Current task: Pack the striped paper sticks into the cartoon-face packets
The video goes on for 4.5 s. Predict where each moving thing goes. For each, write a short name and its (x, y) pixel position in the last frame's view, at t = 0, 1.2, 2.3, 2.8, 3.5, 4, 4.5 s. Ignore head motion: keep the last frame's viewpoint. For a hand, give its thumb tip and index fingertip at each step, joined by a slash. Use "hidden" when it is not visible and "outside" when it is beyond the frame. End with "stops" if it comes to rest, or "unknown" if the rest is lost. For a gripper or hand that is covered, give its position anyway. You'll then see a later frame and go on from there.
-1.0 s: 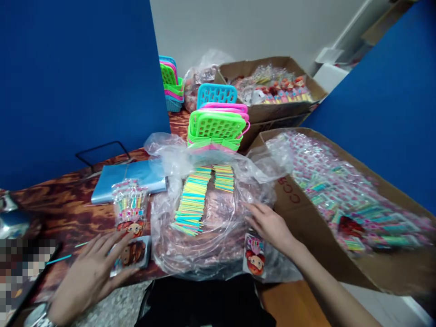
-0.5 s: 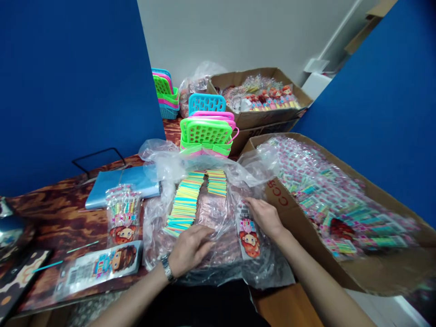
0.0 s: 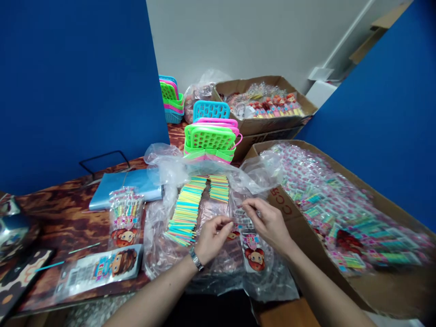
cartoon-face packet: (234, 229) (210, 263) (209, 272) (209, 285) (207, 286) (201, 256) (191, 247)
bunch of striped paper sticks: hidden (217, 194) (217, 211) (212, 232) (210, 231) (217, 210) (192, 229)
left hand: (232, 226)/(232, 222) (212, 247)/(203, 251) (202, 249)/(197, 250) (201, 262)/(198, 258) (201, 261)/(197, 258) (201, 241)/(195, 247) (193, 238)/(192, 239)
right hand: (246, 207)/(243, 208) (222, 192)/(218, 192) (212, 215)/(209, 218) (209, 233)/(202, 232) (209, 229)/(203, 229) (218, 206)/(208, 209) (201, 222)/(196, 206)

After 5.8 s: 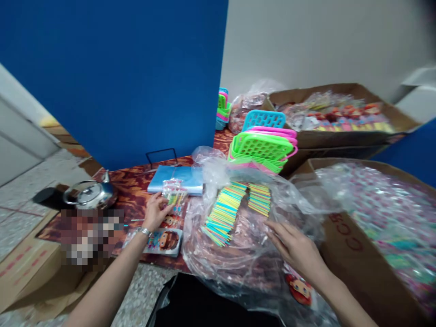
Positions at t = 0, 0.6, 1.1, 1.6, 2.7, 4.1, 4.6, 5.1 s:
cartoon-face packet: (297, 280) (297, 280) (307, 254) (276, 255) (247, 267) (244, 267) (244, 264) (244, 269)
left hand: (173, 203)/(169, 202) (183, 203)/(176, 190) (249, 245)/(251, 230) (266, 250)/(265, 257) (251, 259)/(241, 259) (245, 256)/(234, 256) (246, 253)/(235, 254) (243, 256)/(234, 257)
right hand: (273, 236)/(266, 225) (297, 240)/(295, 224) (306, 230)/(298, 227) (279, 238)/(278, 241) (266, 204)/(261, 202) (265, 206)/(260, 203) (258, 208)/(252, 210) (262, 207)/(260, 207)

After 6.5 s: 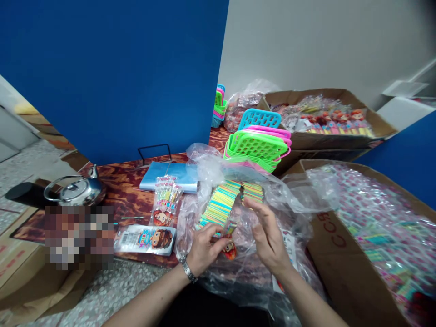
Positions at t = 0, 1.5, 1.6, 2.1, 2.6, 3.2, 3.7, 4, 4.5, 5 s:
cartoon-face packet: (227, 245) (169, 200) (166, 204) stops
cartoon-face packet: (286, 263) (286, 263) (287, 258) (260, 254) (235, 264) (233, 264) (234, 264) (234, 264) (234, 253) (226, 240)
bunch of striped paper sticks: (224, 236) (169, 198) stops
bunch of striped paper sticks: hidden hidden hidden hidden (249, 202) (248, 201) (252, 201) (256, 203) (258, 208) (228, 230)
left hand: (228, 239)/(226, 236) (179, 207)/(174, 190) (199, 219)/(197, 201) (255, 244)/(256, 250) (237, 252)/(229, 254) (236, 253)/(227, 254) (236, 249)/(227, 252) (233, 248)/(226, 252) (233, 238)/(228, 243) (227, 234)/(228, 232)
right hand: (250, 225)/(245, 205) (290, 231)/(287, 232) (295, 231)/(287, 230) (268, 236)/(266, 237) (258, 201)/(252, 193) (256, 199)/(252, 199) (253, 202)/(253, 208) (253, 205)/(250, 207) (255, 206)/(247, 207) (255, 222)/(247, 208)

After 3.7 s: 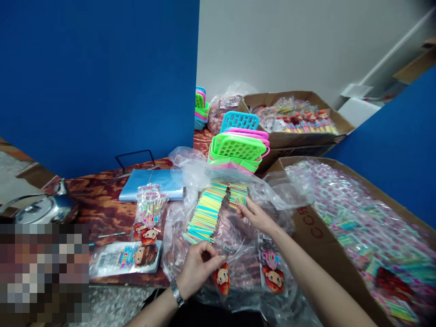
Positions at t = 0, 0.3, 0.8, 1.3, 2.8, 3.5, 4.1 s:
cartoon-face packet: (221, 273) (221, 273) (222, 261) (213, 248) (149, 216) stops
cartoon-face packet: (272, 266) (272, 266) (272, 266) (272, 266) (262, 254) (220, 265) (218, 270)
bunch of striped paper sticks: (238, 203) (241, 205) (242, 212) (215, 237) (150, 210) stops
left hand: (224, 255)/(216, 260) (221, 254)/(215, 260) (221, 244)/(216, 249) (214, 241)/(215, 239) (227, 246)/(227, 226) (223, 250)/(216, 254) (221, 255)/(215, 260)
right hand: (239, 203)/(239, 209) (239, 208)/(236, 209) (238, 210)/(231, 212) (239, 227)/(232, 213) (274, 232)/(268, 230) (240, 204)/(235, 197) (242, 201)/(238, 201)

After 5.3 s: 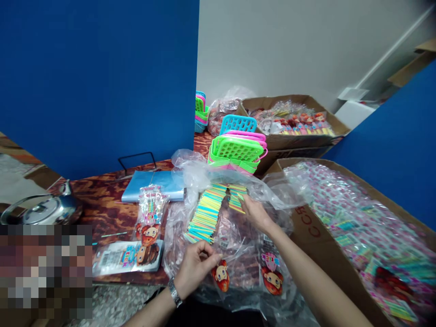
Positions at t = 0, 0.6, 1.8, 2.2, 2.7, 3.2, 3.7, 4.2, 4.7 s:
cartoon-face packet: (220, 272) (231, 275) (221, 261) (218, 254) (212, 248) (152, 213) (152, 213) (152, 214) (154, 217)
bunch of striped paper sticks: (238, 203) (247, 206) (254, 211) (232, 219) (215, 237) (154, 209) stops
left hand: (221, 254)/(214, 259) (225, 253)/(219, 255) (221, 246)/(215, 251) (218, 243)/(214, 247) (212, 245)/(214, 242) (152, 217)/(150, 217) (150, 215)/(140, 202) (152, 216)/(147, 201) (152, 218)/(149, 202)
right hand: (242, 202)/(238, 202) (242, 208)/(236, 208) (251, 211)/(239, 208) (229, 223)/(220, 214) (226, 236)/(218, 229) (245, 226)/(239, 213) (264, 228)/(260, 221) (240, 204)/(239, 204) (239, 202)/(239, 202)

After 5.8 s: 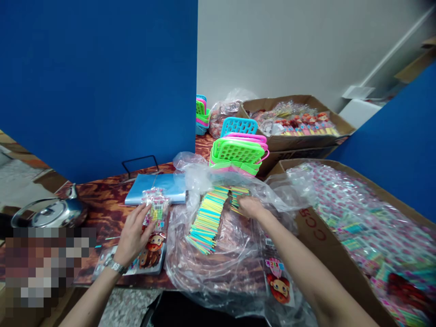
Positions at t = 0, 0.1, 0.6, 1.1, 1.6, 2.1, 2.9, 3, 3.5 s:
cartoon-face packet: (277, 276) (277, 276) (277, 276) (277, 276) (277, 276) (279, 255) (226, 270) (225, 273) (221, 274)
single blue paper stick: hidden hidden (202, 231) (171, 232) (141, 234) (111, 236) stops
left hand: (155, 221)/(152, 205) (155, 221)/(152, 205) (199, 233)/(200, 228) (101, 231)/(103, 233) (127, 227)/(126, 219) (232, 253)/(234, 237) (230, 260)/(222, 262) (230, 263)/(221, 265) (227, 266)/(219, 270)
right hand: (237, 207)/(237, 201) (237, 207)/(237, 201) (209, 230)/(210, 224) (234, 238)/(230, 230) (279, 243)/(278, 236) (287, 234)/(278, 227) (242, 213)/(238, 206) (241, 210)/(240, 202) (243, 205)/(240, 205)

